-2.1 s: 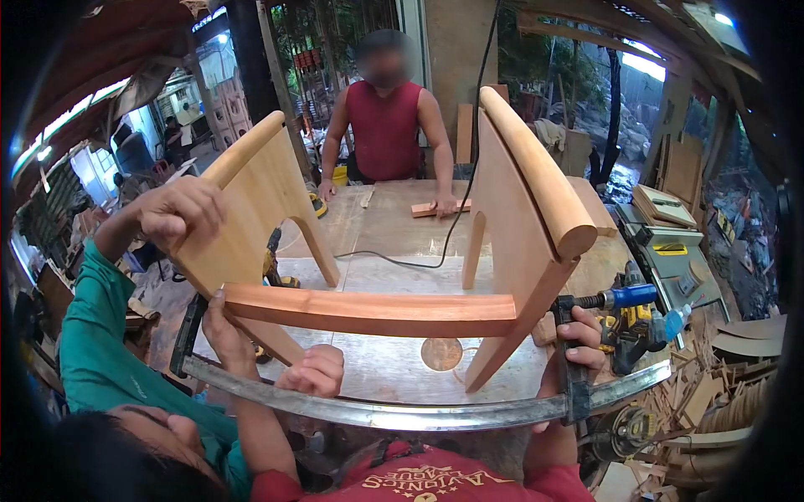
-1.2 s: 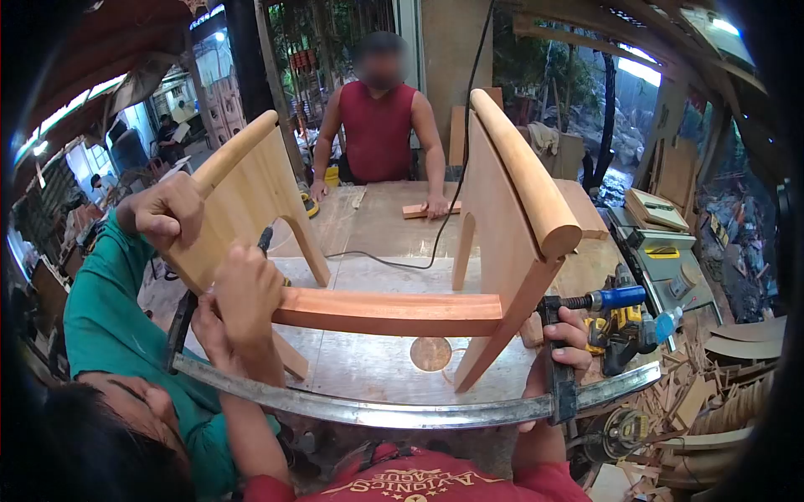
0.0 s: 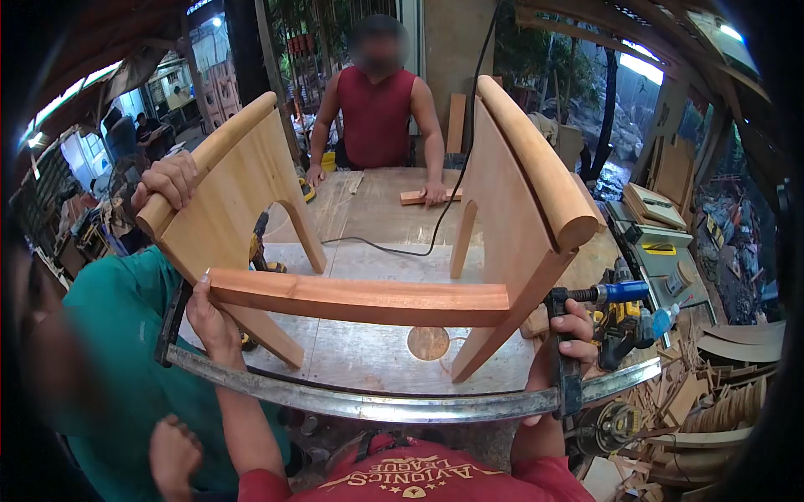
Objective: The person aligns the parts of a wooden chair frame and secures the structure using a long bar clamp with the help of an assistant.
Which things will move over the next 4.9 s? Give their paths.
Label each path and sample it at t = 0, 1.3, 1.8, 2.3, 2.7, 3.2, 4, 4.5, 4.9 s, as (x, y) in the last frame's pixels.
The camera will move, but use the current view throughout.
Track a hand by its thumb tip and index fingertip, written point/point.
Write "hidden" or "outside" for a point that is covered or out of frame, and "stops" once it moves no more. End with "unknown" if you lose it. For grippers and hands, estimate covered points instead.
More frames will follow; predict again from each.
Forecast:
long metal bar clamp with blue handle: (404, 409) (450, 412) (407, 409) (397, 408) (405, 410) (416, 412) (409, 404) (414, 404) (375, 402)
left hand: (201, 279)/(211, 271) (261, 215)/(254, 224) (258, 208)/(256, 209) (238, 151)/(248, 147) (248, 178)/(258, 171) (228, 141)/(240, 130) (299, 291)/(294, 299) (286, 291)/(284, 295) (291, 282)/(288, 287)
right hand: (511, 420)/(564, 347) (521, 422)/(566, 347) (513, 420)/(564, 344) (515, 426)/(566, 342) (514, 418)/(569, 349) (513, 414)/(564, 346) (540, 378)/(580, 308) (529, 400)/(574, 324) (541, 388)/(575, 321)

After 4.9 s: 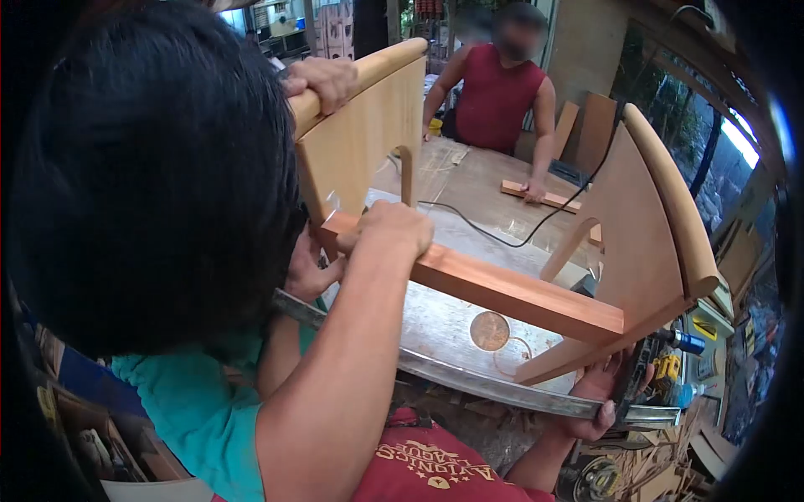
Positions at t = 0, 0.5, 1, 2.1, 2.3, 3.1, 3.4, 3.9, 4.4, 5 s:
long metal bar clamp with blue handle: (452, 378) (465, 382) (471, 382) (437, 366) (439, 367) (445, 366) (453, 365) (495, 368) (555, 376) (505, 366)
left hand: (410, 231)/(399, 234) (392, 238)/(399, 236) (350, 259)/(323, 212) (327, 250)/(353, 221) (324, 248)/(348, 215) (322, 242)/(365, 216) (323, 285)/(361, 272) (428, 314)/(449, 335) (431, 305)/(435, 340) (420, 302)/(426, 333)
right hand: (611, 408)/(652, 358) (610, 410)/(651, 363) (611, 408)/(654, 362) (612, 397)/(624, 351) (608, 399)/(623, 350) (599, 390)/(614, 352) (600, 388)/(610, 353) (585, 385)/(591, 349) (686, 357)/(704, 333) (667, 350)/(677, 342)

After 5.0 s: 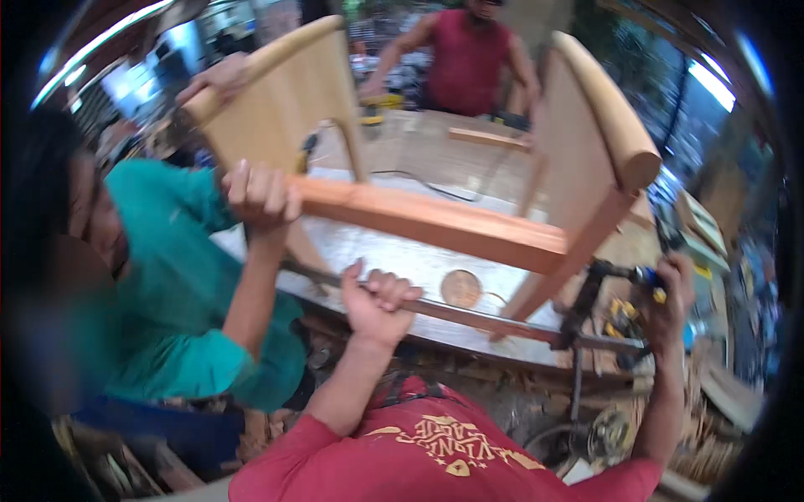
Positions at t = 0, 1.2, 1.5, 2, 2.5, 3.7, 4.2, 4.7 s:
long metal bar clamp with blue handle: (452, 315) (425, 302) (427, 304) (423, 295) (423, 291) (417, 283) (411, 291) (406, 304)
left hand: (358, 260)/(367, 291) (362, 257)/(376, 293) (374, 262)/(386, 295) (367, 255)/(379, 286) (370, 251)/(382, 282) (369, 243)/(377, 274) (371, 246)/(372, 279) (366, 264)/(369, 292)
right hand: (648, 282)/(658, 271) (655, 293)/(661, 266) (639, 307)/(686, 306) (578, 301)/(601, 283) (569, 294)/(583, 280) (576, 295)/(587, 274) (572, 292)/(576, 282) (568, 298)/(571, 291)

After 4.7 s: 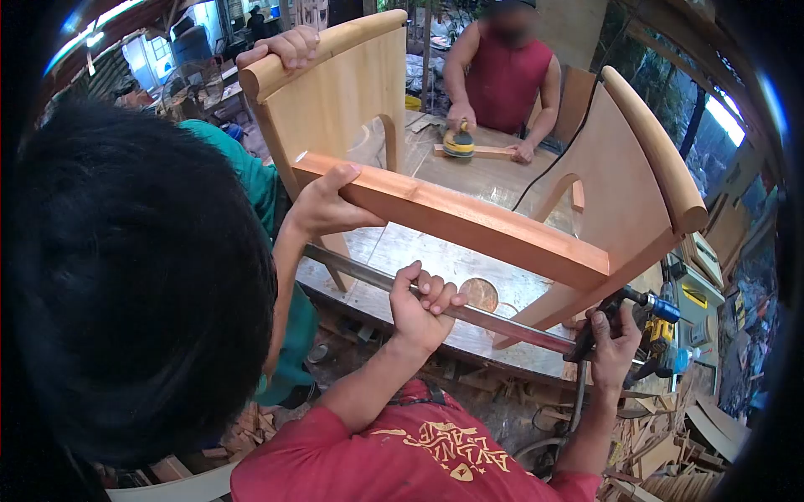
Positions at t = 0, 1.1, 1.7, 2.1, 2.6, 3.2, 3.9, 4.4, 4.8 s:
long metal bar clamp with blue handle: (452, 307) (465, 338) (468, 327) (472, 257) (584, 207) (513, 152) (515, 143) (617, 195) (578, 190)
left hand: (414, 265)/(417, 294) (405, 283)/(413, 311) (412, 286)/(425, 263) (419, 212)/(420, 183) (470, 153)/(488, 130) (471, 123)/(488, 104) (480, 117)/(499, 124) (477, 133)/(532, 134) (608, 272)/(598, 228)
right hand: (596, 312)/(598, 307) (610, 320)/(615, 314) (627, 311)/(627, 303) (654, 330)/(649, 264) (684, 290)/(688, 257) (684, 267)/(705, 233) (686, 273)/(707, 220) (688, 274)/(707, 226) (685, 276)/(707, 232)

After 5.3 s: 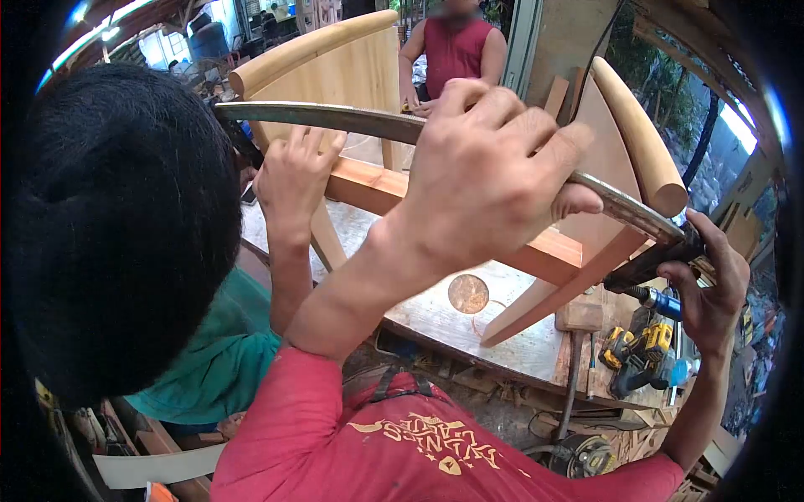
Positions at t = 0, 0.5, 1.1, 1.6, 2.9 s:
long metal bar clamp with blue handle: (484, 148) (485, 147) (570, 196) (483, 238) (503, 275)
left hand: (595, 203)/(574, 146) (583, 207)/(567, 167) (583, 208)/(582, 174) (537, 246)/(552, 233) (513, 262)/(519, 254)
right hand: (667, 266)/(689, 213) (671, 269)/(700, 223) (655, 324)/(662, 296) (651, 316)/(658, 278) (627, 326)/(623, 266)

